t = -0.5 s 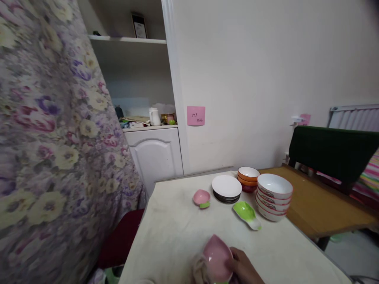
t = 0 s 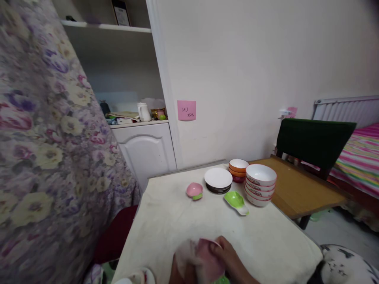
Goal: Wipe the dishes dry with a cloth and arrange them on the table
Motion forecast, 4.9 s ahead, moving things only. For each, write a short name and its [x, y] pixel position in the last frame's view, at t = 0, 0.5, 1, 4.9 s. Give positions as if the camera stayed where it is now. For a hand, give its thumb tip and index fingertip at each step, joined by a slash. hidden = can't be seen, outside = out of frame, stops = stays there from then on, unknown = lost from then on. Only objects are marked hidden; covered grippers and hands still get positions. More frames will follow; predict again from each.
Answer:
grayish white cloth: hidden hidden [218, 263] [222, 273]
pink peach-shaped dish: [209, 260] [202, 251] [202, 248] [210, 248]
right hand: [212, 242]/[216, 248] [212, 237]/[212, 252] [210, 232]/[209, 247] [220, 236]/[210, 239]

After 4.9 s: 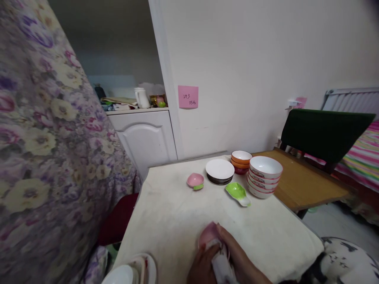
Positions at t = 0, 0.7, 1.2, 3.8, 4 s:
grayish white cloth: [221, 261] [218, 263] [226, 268] hidden hidden
left hand: [217, 273]/[217, 254] [220, 271]/[215, 247] [216, 262]/[223, 252] unknown
right hand: [221, 228]/[210, 230] [223, 229]/[209, 237] [223, 227]/[212, 229] [220, 227]/[214, 237] [220, 227]/[215, 235]

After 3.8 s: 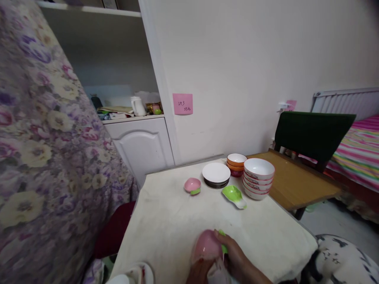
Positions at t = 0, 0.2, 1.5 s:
right hand: [217, 231]/[212, 242] [217, 231]/[212, 240] [210, 233]/[208, 247]

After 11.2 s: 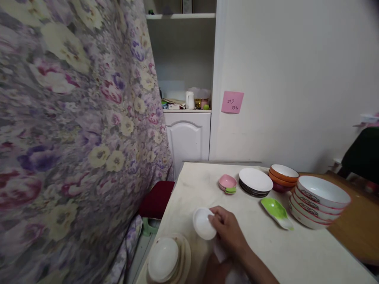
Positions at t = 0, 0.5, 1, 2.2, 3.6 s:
small white bowl: [204, 223] [232, 239] [237, 243] [241, 240] [236, 239]
right hand: [209, 216]/[207, 218] [236, 239]/[234, 243] [238, 237]/[234, 241] [243, 245]/[240, 241] [241, 244]/[239, 242]

